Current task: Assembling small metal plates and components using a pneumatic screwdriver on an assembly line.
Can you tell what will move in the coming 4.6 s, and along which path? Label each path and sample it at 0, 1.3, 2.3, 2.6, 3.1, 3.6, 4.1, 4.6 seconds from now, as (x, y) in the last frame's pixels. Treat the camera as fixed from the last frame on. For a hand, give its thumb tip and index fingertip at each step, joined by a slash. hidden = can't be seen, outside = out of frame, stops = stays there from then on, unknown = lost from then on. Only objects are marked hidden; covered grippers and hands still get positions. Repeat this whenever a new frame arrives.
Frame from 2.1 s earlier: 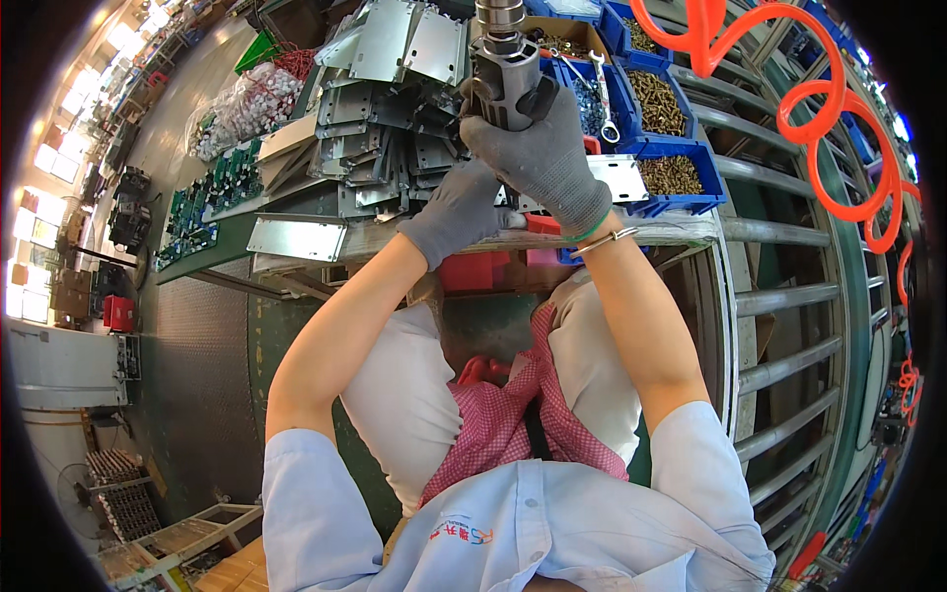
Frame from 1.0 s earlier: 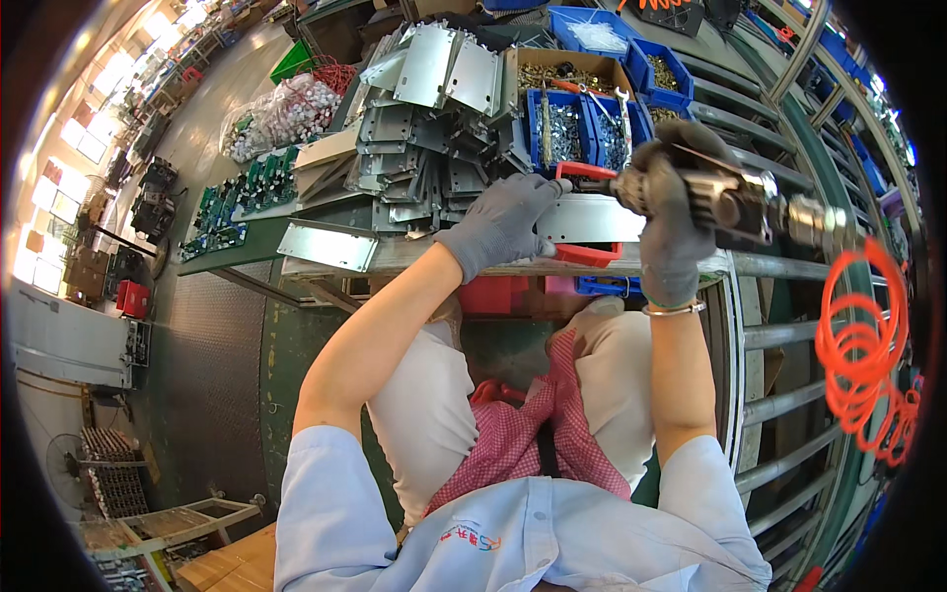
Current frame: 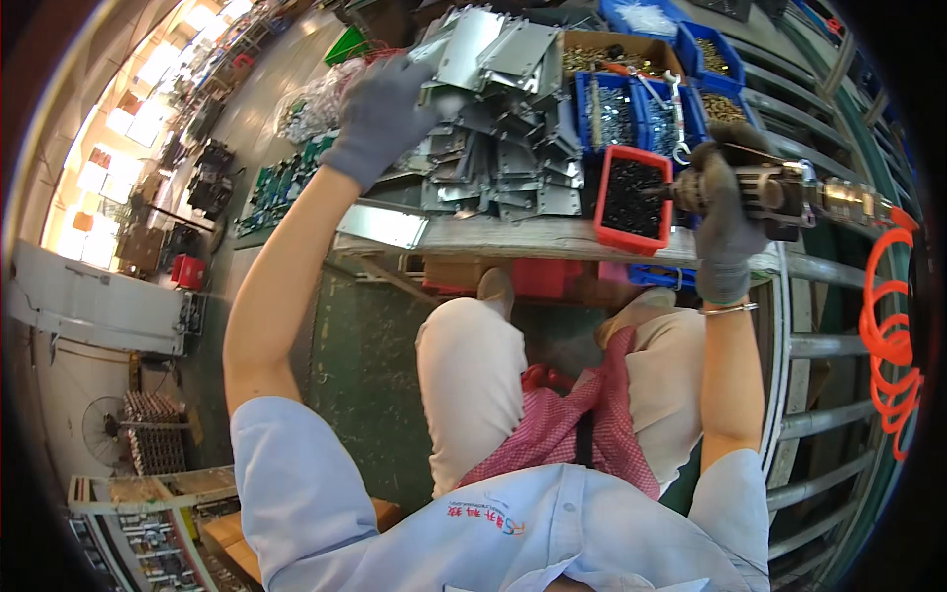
pneumatic screwdriver with orange coiled hose: (752, 191) (802, 210) (793, 209) (771, 187) (781, 196) (779, 194) (776, 187) (758, 150)
left hand: (457, 117)/(428, 86) (599, 206)/(621, 187) (590, 109)/(589, 113) (592, 109)/(594, 110) (618, 161)/(624, 158) (620, 166)/(630, 170) (647, 181)/(652, 184) (645, 177)/(649, 182)
right hand: (715, 156)/(724, 129) (771, 171)/(794, 162) (757, 172)/(781, 152) (732, 153)/(753, 134) (756, 160)/(772, 136) (763, 159)/(771, 136) (759, 157)/(771, 140) (722, 129)/(739, 119)

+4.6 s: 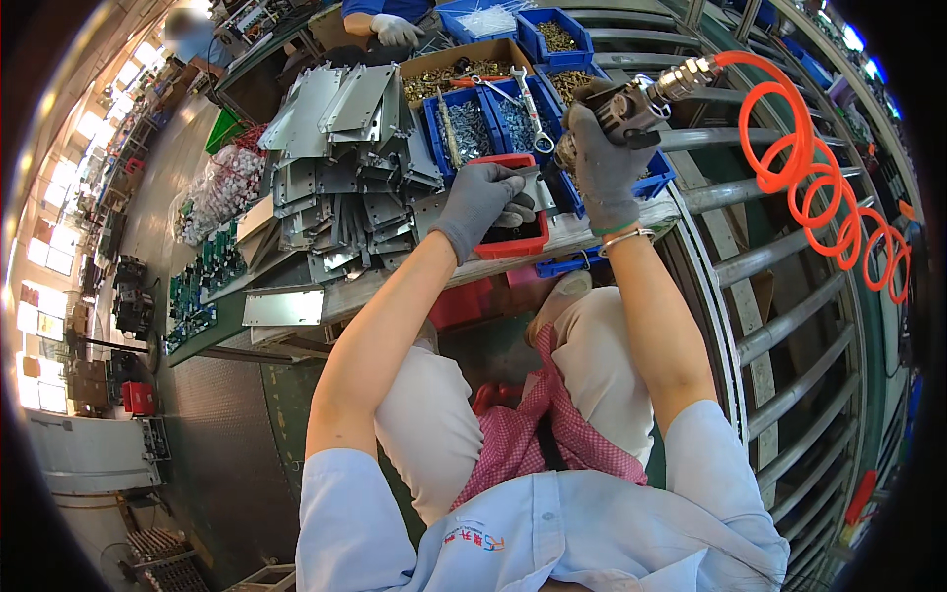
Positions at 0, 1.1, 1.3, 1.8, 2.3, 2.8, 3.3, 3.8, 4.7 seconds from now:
pneumatic screwdriver with orange coiled hose: (618, 114) (611, 95) (622, 105) (634, 110) (608, 102) (584, 97) (635, 95) (656, 124) (637, 117)
left hand: (519, 179)/(525, 182) (506, 160)/(522, 170) (507, 154)/(521, 171) (502, 150)/(517, 168) (532, 201)/(534, 180) (531, 211)/(536, 184) (525, 183)/(527, 159) (463, 136)/(469, 135) (458, 157)/(464, 162)
right hand: (575, 108)/(590, 91) (578, 78)/(588, 63) (593, 88)/(601, 75) (583, 111)/(605, 87) (577, 103)/(575, 99) (549, 106)/(551, 94) (562, 92)/(573, 65) (593, 107)/(616, 72) (603, 90)/(614, 63)

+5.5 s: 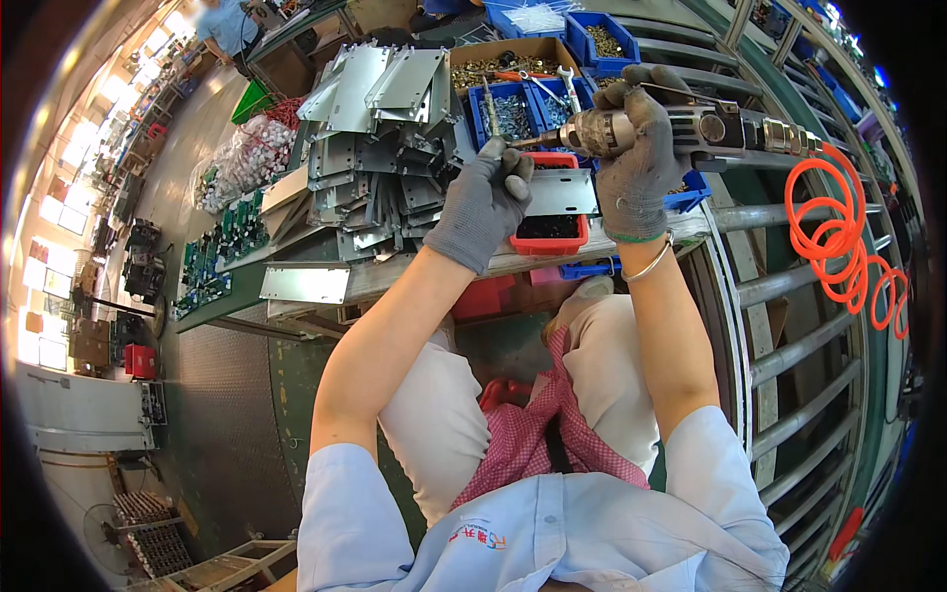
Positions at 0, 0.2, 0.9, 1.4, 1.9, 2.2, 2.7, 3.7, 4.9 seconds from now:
pneumatic screwdriver with orange coiled hose: (666, 130) (667, 129) (671, 128) (634, 120) (598, 113) (571, 111) (540, 105) (521, 81) (629, 124)
rectangular metal plate with holes: (531, 192) (531, 192) (531, 192) (531, 192) (531, 192) (525, 193) (554, 194) (556, 195) (544, 203)
left hand: (492, 140)/(503, 153) (493, 140)/(505, 153) (516, 148)/(526, 155) (538, 197)/(541, 198) (456, 207)/(453, 222) (466, 218)/(464, 232) (508, 225)/(508, 233) (496, 225)/(497, 237) (475, 177)/(497, 184)
right hand: (618, 105)/(631, 87) (615, 105)/(643, 84) (619, 102)/(633, 89) (604, 110)/(607, 108) (569, 102)/(575, 96) (540, 109)/(547, 101) (499, 107)/(504, 89) (475, 97)/(481, 82) (619, 93)/(580, 111)

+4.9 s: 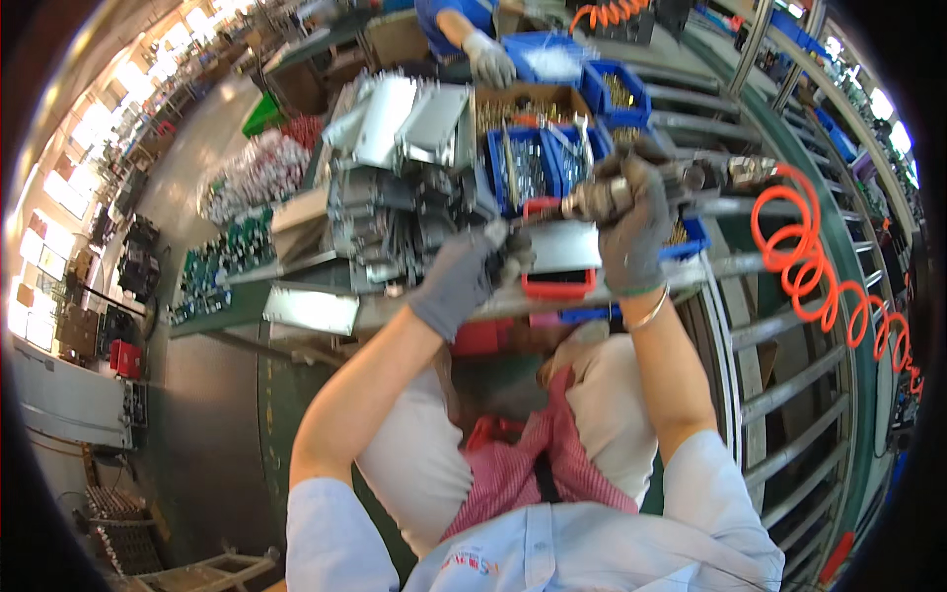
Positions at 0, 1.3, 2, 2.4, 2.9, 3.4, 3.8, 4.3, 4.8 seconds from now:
pneumatic screwdriver with orange coiled hose: (647, 188) (665, 214) (687, 237) (649, 213) (617, 199) (604, 200) (612, 194) (650, 145) (721, 188)
left hand: (496, 225)/(515, 233) (500, 229)/(518, 235) (538, 255)/(549, 239) (520, 283)/(516, 217) (507, 276)/(525, 227) (517, 281)/(526, 239) (508, 273)/(507, 255) (475, 237)/(475, 226) (466, 210)/(449, 200)
right hand: (639, 157)/(603, 172) (644, 187)/(644, 166) (646, 215)/(648, 194) (616, 199)/(625, 177) (585, 194)/(588, 170) (565, 200)/(567, 168) (591, 185)/(593, 167) (593, 164)/(617, 167) (674, 223)/(683, 218)

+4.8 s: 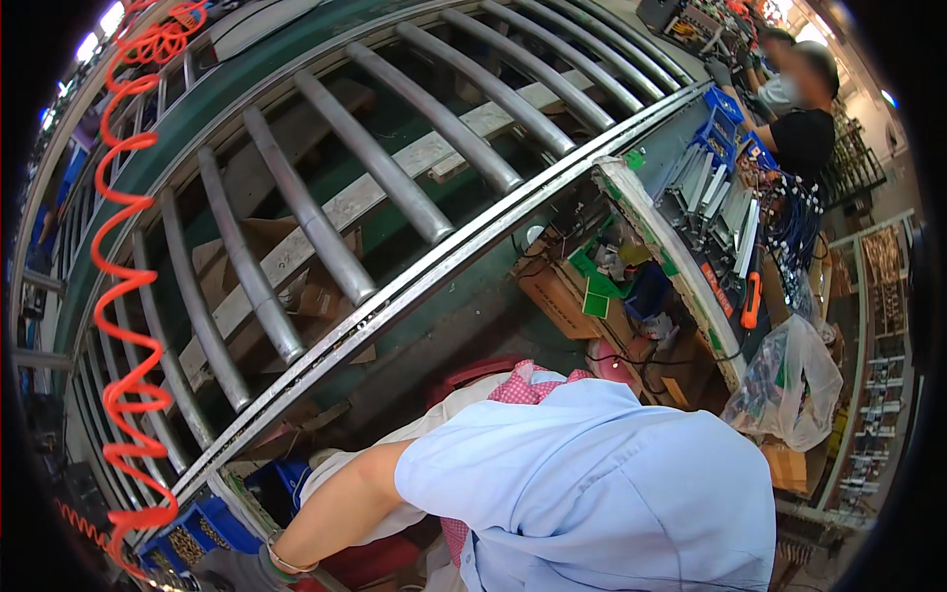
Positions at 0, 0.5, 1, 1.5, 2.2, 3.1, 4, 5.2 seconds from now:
pneumatic screwdriver with orange coiled hose: (175, 579) outside outside outside (262, 550) (287, 545) (276, 549) outside
left hand: outside (316, 585)/(320, 575) outside outside (249, 557)/(271, 549) (274, 554)/(307, 545) (269, 562)/(304, 554) outside
right hand: outside outside/(210, 591) outside outside (746, 291)/(753, 287) (735, 275)/(740, 267) (749, 243)/(747, 247) (351, 48)/(344, 57)

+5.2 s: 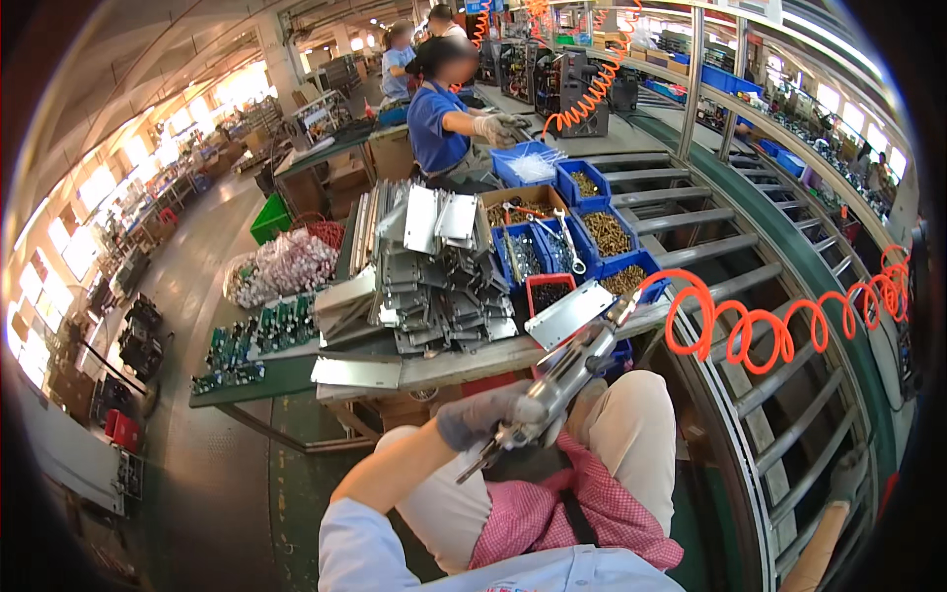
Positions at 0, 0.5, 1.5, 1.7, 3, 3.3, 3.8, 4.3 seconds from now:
pneumatic screwdriver with orange coiled hose: (550, 392) (547, 354) (553, 297) (590, 282) (611, 277) (606, 278) (606, 276) (634, 282)
left hand: (526, 408)/(554, 412) (505, 402)/(554, 398) (548, 317)/(565, 326) (512, 319)/(535, 320) (513, 321)/(521, 324) (511, 312)/(520, 321) (516, 298)/(524, 309) (543, 325)/(539, 350)
right hand: (881, 450)/(877, 446) (649, 252)/(647, 272) (540, 290)/(529, 275) (595, 268)/(585, 248) (624, 252)/(620, 235) (617, 255)/(613, 239) (623, 250)/(617, 239) (650, 257)/(641, 250)

